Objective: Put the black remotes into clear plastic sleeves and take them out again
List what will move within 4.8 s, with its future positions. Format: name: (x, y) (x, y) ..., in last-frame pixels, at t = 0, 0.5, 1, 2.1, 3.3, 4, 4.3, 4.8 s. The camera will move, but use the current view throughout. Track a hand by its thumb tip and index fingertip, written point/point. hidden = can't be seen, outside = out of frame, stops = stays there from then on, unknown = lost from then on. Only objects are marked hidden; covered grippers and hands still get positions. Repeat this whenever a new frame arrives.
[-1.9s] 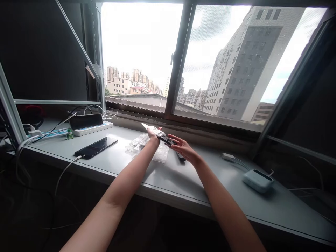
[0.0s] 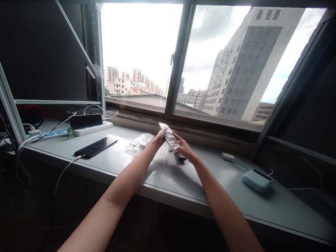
black remote in a clear plastic sleeve: (171, 139) (167, 140) (169, 139) hidden hidden (154, 148) (152, 146) (145, 145)
clear plastic sleeve: (161, 154) (161, 154) (161, 154) (161, 154) (167, 144) (175, 138) (180, 135) (178, 135)
right hand: (173, 147)/(171, 133) (172, 151)/(166, 136) (171, 148)/(167, 138) (170, 149)/(163, 148) (176, 146)/(174, 147) (186, 137)/(185, 137) (194, 133)/(193, 133) (192, 133)/(191, 133)

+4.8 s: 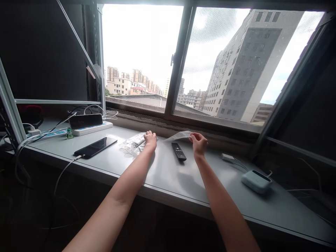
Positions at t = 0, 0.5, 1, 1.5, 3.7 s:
clear plastic sleeve: (178, 136) (181, 139) (181, 139) (185, 139) (172, 138)
left hand: (153, 140)/(154, 137) (186, 141)/(180, 148) (183, 143)/(181, 144) (182, 146)/(184, 144) (172, 129)/(166, 127)
right hand: (192, 134)/(191, 133) (186, 140)/(185, 140) (184, 141)/(185, 142) (187, 143)/(186, 144) (180, 144)/(175, 136)

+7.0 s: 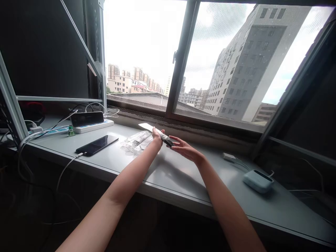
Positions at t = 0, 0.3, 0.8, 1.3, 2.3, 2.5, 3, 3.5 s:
black remote: (163, 138) (165, 135) (174, 136) (162, 139) (170, 139) (167, 139) (168, 141) (169, 147)
clear plastic sleeve: (155, 132) (158, 130) (171, 133) (161, 138) (170, 139) (167, 139) (167, 140) (169, 147)
right hand: (171, 148)/(168, 137) (171, 144)/(172, 134) (174, 138)/(174, 132) (169, 153)/(164, 139) (173, 144)/(170, 138) (172, 146)/(168, 137) (171, 147)/(170, 134) (173, 151)/(167, 145)

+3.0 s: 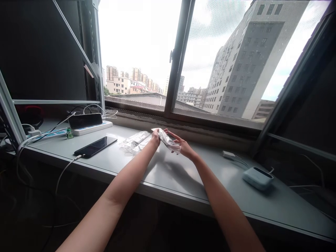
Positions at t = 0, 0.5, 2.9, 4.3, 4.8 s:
black remote: (167, 141) (168, 147) (162, 145) stops
clear plastic sleeve: (166, 140) (168, 147) (161, 147) stops
small green bottle: (69, 134) (69, 134) (69, 132) (182, 149) (178, 151)
small green bottle cap: (68, 129) (68, 129) (68, 128) (183, 143) (181, 146)
right hand: (169, 146)/(168, 133) (172, 151)/(166, 145) (161, 153)/(155, 153) (177, 136)/(179, 149) (178, 148)/(178, 147)

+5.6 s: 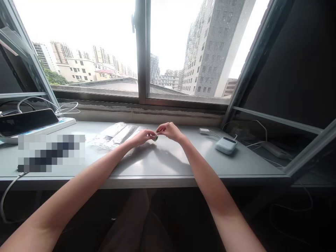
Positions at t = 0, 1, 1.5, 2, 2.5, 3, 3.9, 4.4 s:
small green bottle: (154, 137) (153, 140) (153, 138) (152, 138) (152, 137) (151, 136) (147, 129) (145, 124)
left hand: (156, 137)/(156, 139) (155, 140)/(154, 142) (155, 139)/(153, 140) (155, 139)/(153, 139) (154, 139)/(153, 139) (154, 135)/(153, 137) (151, 128)/(149, 131) (149, 122)/(147, 125)
right hand: (157, 134)/(156, 134) (156, 137)/(156, 136) (161, 139)/(160, 139) (160, 141)/(159, 139) (161, 139)/(159, 137) (160, 131)/(157, 131) (158, 133)/(152, 130) (156, 130)/(150, 127)

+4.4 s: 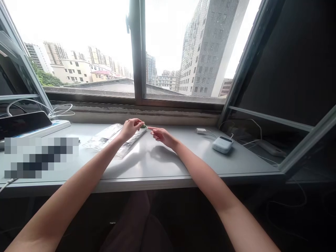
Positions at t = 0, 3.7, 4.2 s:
small green bottle: (142, 125) (147, 136) (147, 134)
left hand: (145, 122)/(143, 126) (149, 139)/(147, 138) (151, 134)/(147, 135)

